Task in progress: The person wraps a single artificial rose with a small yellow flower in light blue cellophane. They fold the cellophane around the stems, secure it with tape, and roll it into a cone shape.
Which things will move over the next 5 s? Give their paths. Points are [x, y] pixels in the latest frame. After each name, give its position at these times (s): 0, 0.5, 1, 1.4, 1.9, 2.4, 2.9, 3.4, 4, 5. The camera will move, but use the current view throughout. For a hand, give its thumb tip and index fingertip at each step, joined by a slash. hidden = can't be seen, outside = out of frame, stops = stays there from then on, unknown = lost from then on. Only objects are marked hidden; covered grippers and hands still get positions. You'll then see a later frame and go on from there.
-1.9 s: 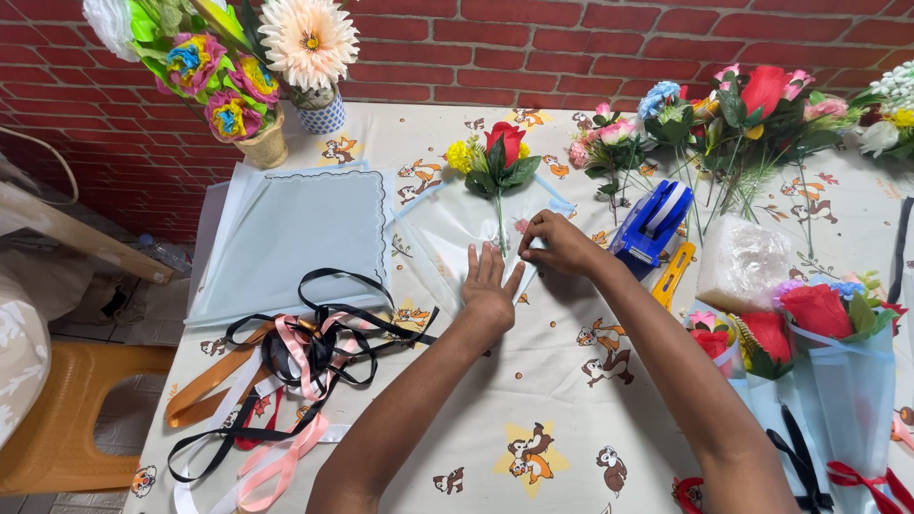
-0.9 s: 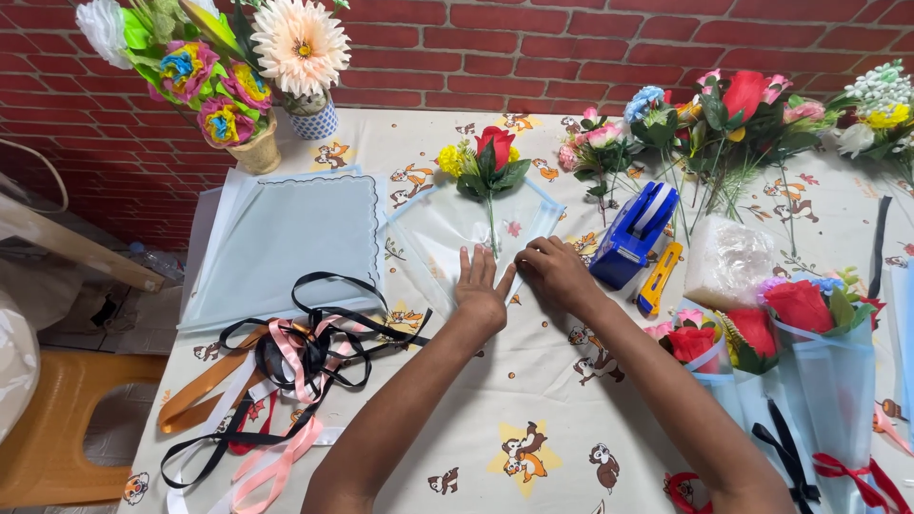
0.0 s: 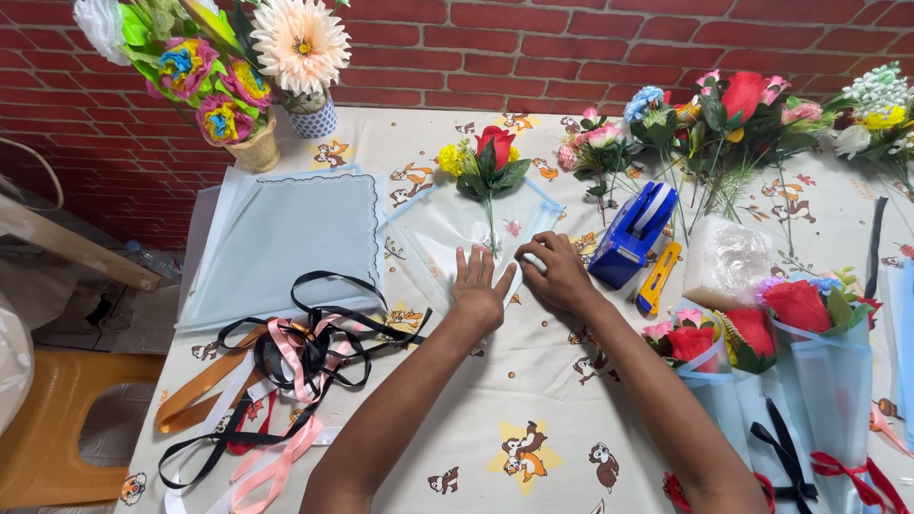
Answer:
left hand: [483, 316]/[514, 267] [484, 316]/[515, 267] [487, 317]/[516, 267] [478, 326]/[509, 276] [484, 314]/[495, 291] [491, 284]/[480, 255] [489, 289]/[489, 268] [489, 331]/[493, 312] [489, 318]/[485, 318] [487, 320]/[484, 314]
right hand: [524, 264]/[517, 256] [525, 262]/[518, 255] [528, 262]/[516, 255] [529, 262]/[515, 251] [540, 247]/[546, 257] [495, 304]/[494, 301] [509, 288]/[514, 286] [502, 301]/[507, 299] [491, 323]/[499, 321] [491, 315]/[497, 315]

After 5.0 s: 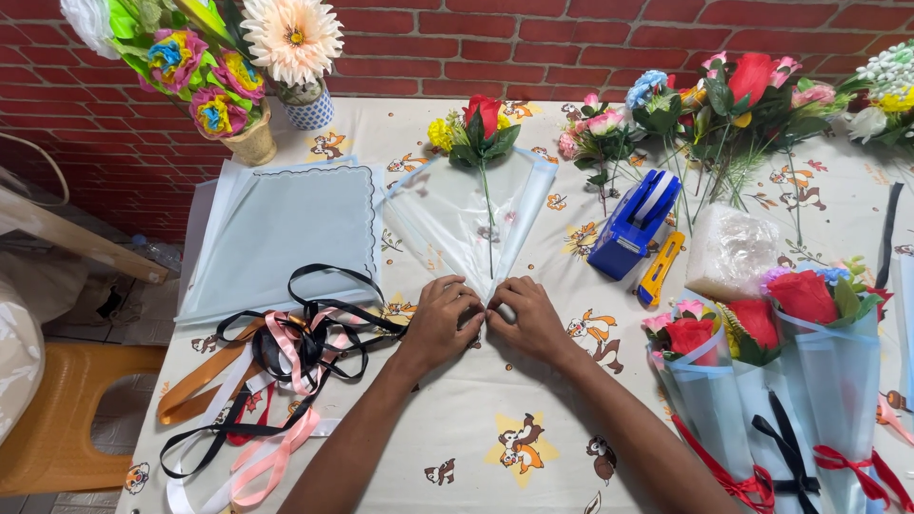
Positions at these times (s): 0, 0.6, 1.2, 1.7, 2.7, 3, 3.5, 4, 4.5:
left hand: [482, 317]/[479, 311] [481, 315]/[480, 306] [481, 315]/[480, 308] [474, 307]/[468, 309] [485, 316]/[484, 305] [486, 316]/[484, 304] [476, 300]/[474, 285] [467, 268]/[440, 231] [446, 229]/[423, 202]

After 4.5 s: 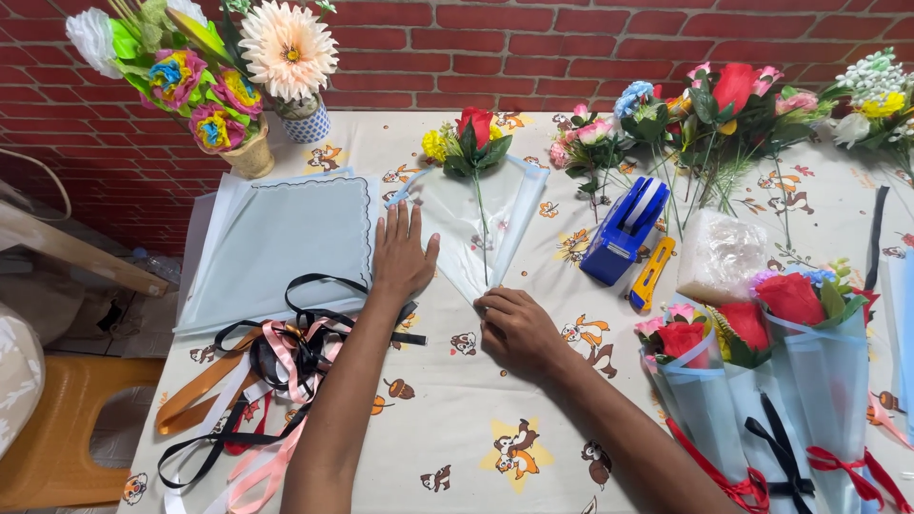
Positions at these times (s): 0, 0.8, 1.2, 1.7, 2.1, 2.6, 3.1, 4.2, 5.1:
left hand: [438, 236]/[416, 211] [428, 238]/[409, 207] [429, 237]/[413, 203] [432, 229]/[414, 203] [441, 239]/[441, 220] [477, 332]/[481, 310] [481, 348]/[486, 318] stops
right hand: [478, 322]/[484, 328] [480, 324]/[485, 325] [471, 323]/[478, 326] [473, 322]/[484, 332] [474, 324]/[484, 330] [477, 323]/[489, 326] [495, 294]/[496, 308] [625, 246]/[624, 249] [612, 246]/[615, 254]

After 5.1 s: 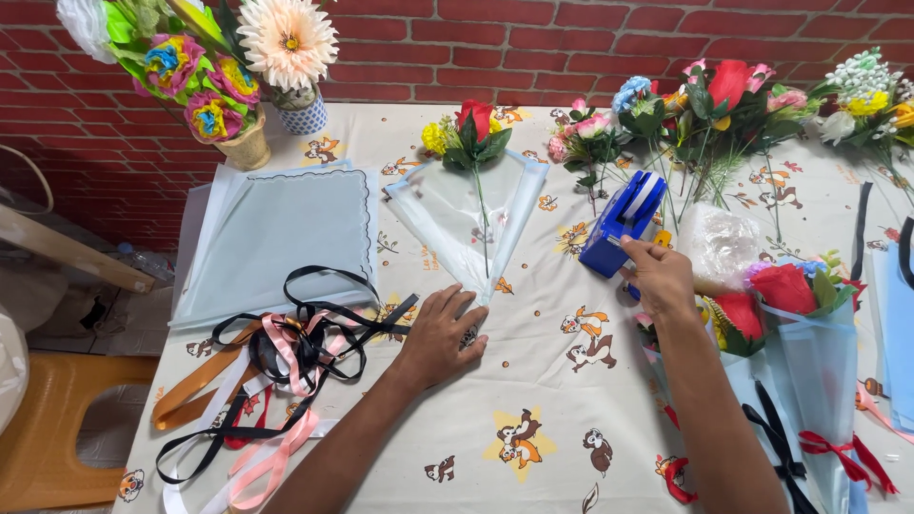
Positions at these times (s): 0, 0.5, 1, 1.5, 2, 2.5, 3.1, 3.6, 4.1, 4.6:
right hand: [617, 237]/[619, 246] [614, 260]/[616, 261] [523, 289]/[518, 286] [490, 284]/[467, 273] [491, 289]/[463, 276] [491, 289]/[460, 268] [488, 291]/[473, 256] [492, 266]/[491, 254] [487, 303]/[482, 298] [489, 304]/[483, 297]

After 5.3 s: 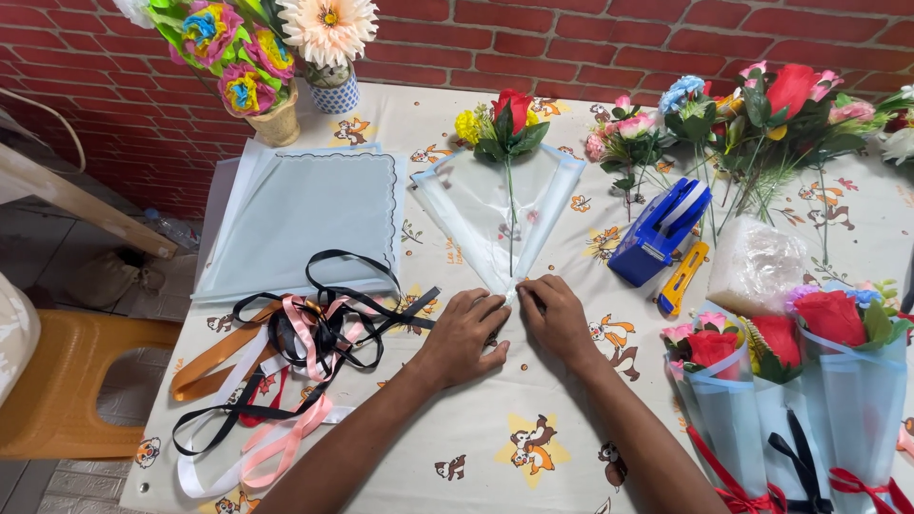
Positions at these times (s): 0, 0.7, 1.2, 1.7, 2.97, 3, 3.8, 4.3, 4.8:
left hand: [509, 344]/[510, 311] [509, 343]/[511, 310] [508, 343]/[512, 309] [510, 345]/[512, 310] [457, 236]/[444, 210] stops
right hand: [523, 290]/[518, 287] [521, 296]/[518, 294] [523, 292]/[520, 288] [521, 294]/[518, 288] [504, 325]/[504, 320] [503, 325]/[504, 322] [506, 323]/[506, 316] [668, 256]/[662, 267] [659, 247]/[659, 250]

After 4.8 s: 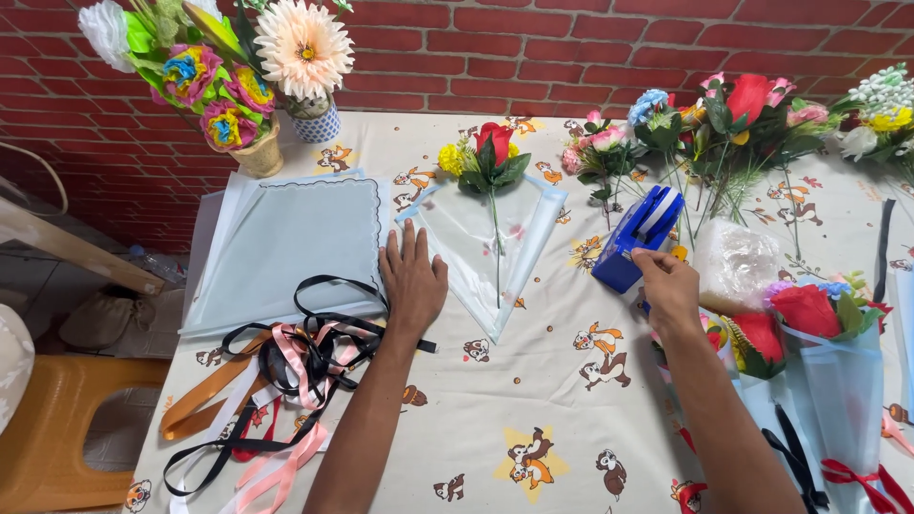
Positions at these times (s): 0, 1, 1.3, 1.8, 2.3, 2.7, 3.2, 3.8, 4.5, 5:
right hand: [637, 254]/[638, 256] [569, 279]/[566, 278] [472, 252]/[452, 221] [440, 219]/[420, 198] [437, 220]/[423, 201] [427, 223]/[418, 201] [422, 222]/[417, 202] [425, 223]/[430, 197] [429, 224]/[441, 202] [441, 216]/[451, 213]

